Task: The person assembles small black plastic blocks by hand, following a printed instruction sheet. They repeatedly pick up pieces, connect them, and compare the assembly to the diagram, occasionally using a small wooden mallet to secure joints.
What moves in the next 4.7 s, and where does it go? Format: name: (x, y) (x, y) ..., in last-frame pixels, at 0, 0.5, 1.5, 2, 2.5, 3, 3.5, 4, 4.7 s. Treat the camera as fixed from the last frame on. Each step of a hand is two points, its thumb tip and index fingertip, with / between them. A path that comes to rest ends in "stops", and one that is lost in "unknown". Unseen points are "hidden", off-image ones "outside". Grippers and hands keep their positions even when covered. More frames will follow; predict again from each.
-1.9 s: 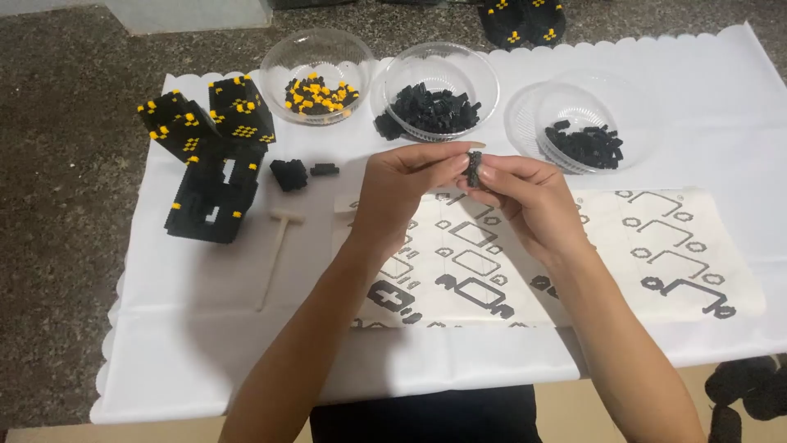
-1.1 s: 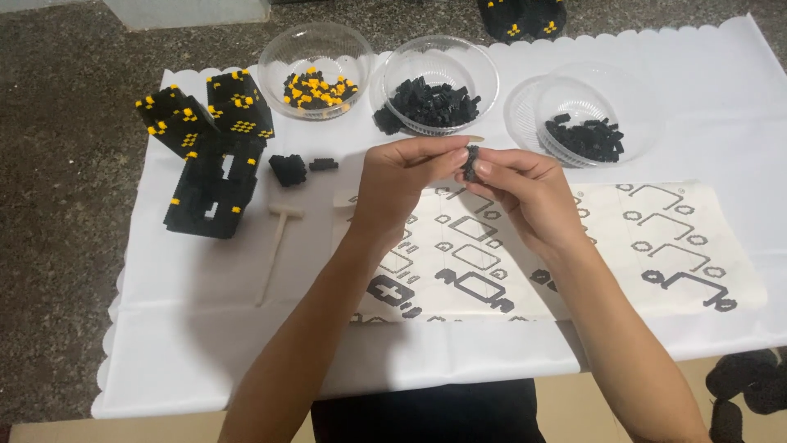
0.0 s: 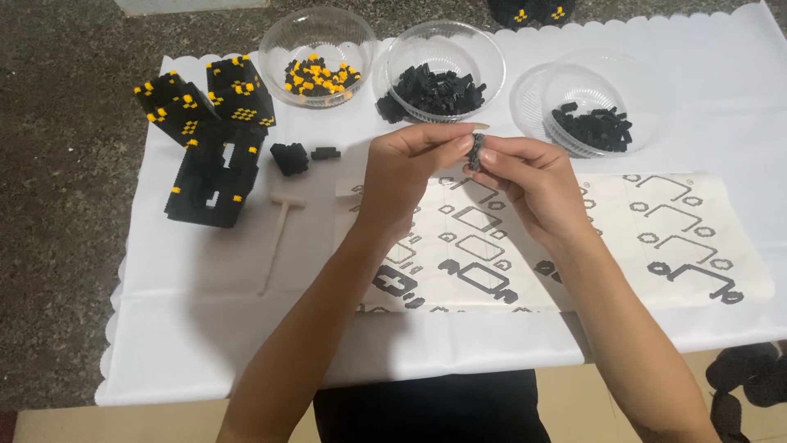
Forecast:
narrow black block assembly: (475, 151) (475, 155) (475, 156) (469, 161) (469, 158) (432, 216) (425, 216) (424, 222) (426, 225)
small wooden mallet: (277, 237) (277, 237) (277, 237) (277, 237) (277, 237) (277, 237) (320, 246) (385, 251) (391, 253)
left hand: (471, 137)/(469, 126) (469, 141)/(472, 130) (472, 143)/(473, 133) (466, 152)/(468, 141) (467, 146)/(468, 137) (284, 233)/(260, 210) (297, 264)/(309, 256) (377, 281)/(373, 267) (377, 277)/(374, 278)
right hand: (480, 154)/(477, 139) (479, 157)/(476, 142) (480, 159)/(479, 143) (475, 164)/(474, 151) (474, 160)/(472, 147) (432, 227)/(422, 214) (428, 221)/(412, 206) (424, 228)/(418, 216) (428, 229)/(413, 210)

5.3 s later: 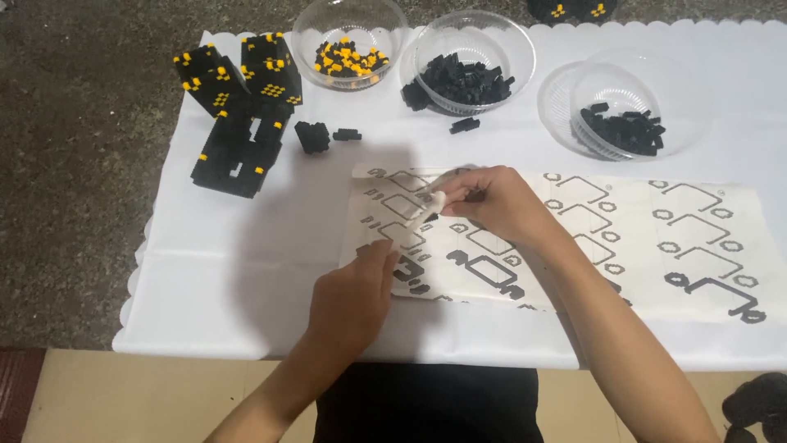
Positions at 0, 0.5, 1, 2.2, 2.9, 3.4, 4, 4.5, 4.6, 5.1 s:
narrow black block assembly: (440, 214) (439, 212) (439, 210) hidden (437, 192) (435, 184) (442, 180) stops
small wooden mallet: (408, 231) (404, 227) (399, 224) (402, 231) (299, 199) (218, 173) stops
left hand: (391, 256)/(386, 249) (386, 262)/(380, 257) (387, 261)/(382, 255) (391, 257)/(380, 264) (368, 156)/(361, 143) (372, 184)/(375, 160) stops
right hand: (438, 213)/(427, 195) (443, 210)/(430, 195) (445, 209)/(434, 203) (442, 208)/(428, 193) (446, 196)/(431, 188) (437, 194)/(428, 180) (444, 196)/(440, 178) (446, 192)/(443, 169) stops

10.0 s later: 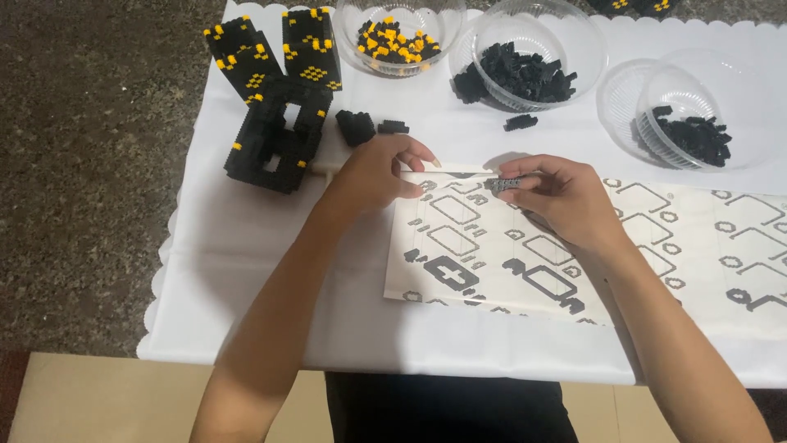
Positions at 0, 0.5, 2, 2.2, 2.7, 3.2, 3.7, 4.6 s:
narrow black block assembly: (504, 183) (506, 182) (605, 147) (604, 151) (604, 141) (559, 160) (546, 154) (557, 153)
left hand: (418, 190)/(429, 161) (418, 190)/(427, 157) (614, 142)/(601, 135) (606, 152)/(602, 140) (614, 137)/(602, 135) (566, 164)/(576, 144) (552, 161)/(559, 140) (557, 163)/(564, 137)
right hand: (502, 201)/(499, 173) (504, 195)/(502, 171) (718, 117)/(701, 99) (702, 129)/(692, 112) (719, 110)/(719, 77) (576, 164)/(583, 122) (564, 178)/(587, 119) (571, 168)/(582, 145)

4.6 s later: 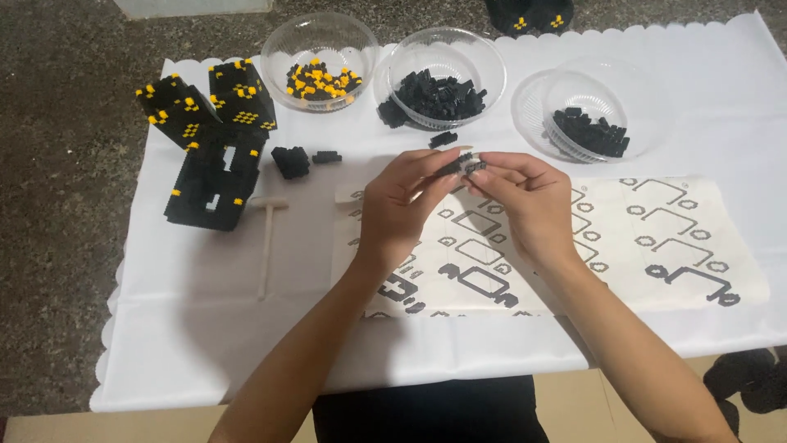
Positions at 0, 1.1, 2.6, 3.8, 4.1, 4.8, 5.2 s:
narrow black block assembly: (453, 166) (458, 174) (462, 177) (464, 177) (465, 178) (469, 178) (449, 164)
left hand: (452, 175)/(456, 151) (448, 179)/(458, 156) (447, 182)/(458, 161) (449, 185)/(459, 164) (449, 185)/(461, 164) (461, 191)/(469, 170) (436, 172)/(441, 153)

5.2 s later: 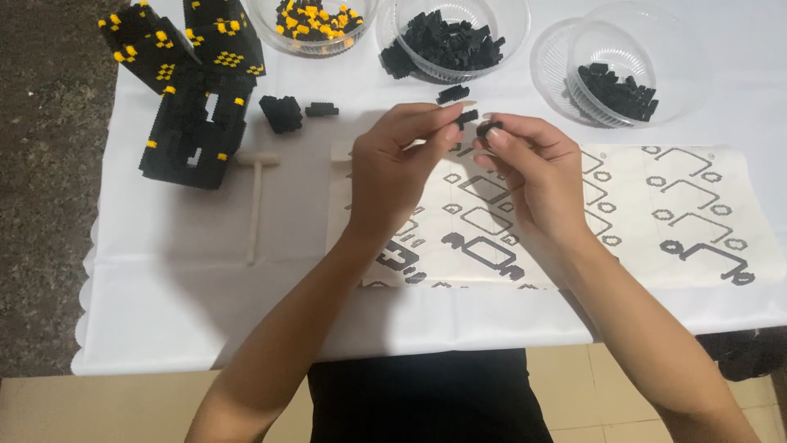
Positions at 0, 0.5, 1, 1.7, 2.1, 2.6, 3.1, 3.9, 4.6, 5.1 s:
narrow black block assembly: (464, 118) (473, 129) (471, 128) (471, 128) (473, 129) (473, 128) (472, 131) (474, 130) (460, 135) (460, 137)
left hand: (448, 127)/(455, 105) (459, 133)/(466, 113) (457, 131)/(463, 113) (453, 136)/(460, 116) (454, 136)/(462, 115) (452, 134)/(461, 116) (452, 134)/(458, 116) (457, 132)/(464, 113) (465, 145)/(464, 129) (466, 146)/(461, 137)
right hand: (494, 135)/(493, 119) (494, 137)/(504, 111) (489, 140)/(506, 112) (490, 139)/(496, 129) (492, 139)/(498, 125) (491, 141)/(496, 128) (491, 141)/(497, 127) (492, 140)/(498, 130) (483, 145)/(492, 134) (481, 146)/(488, 135)

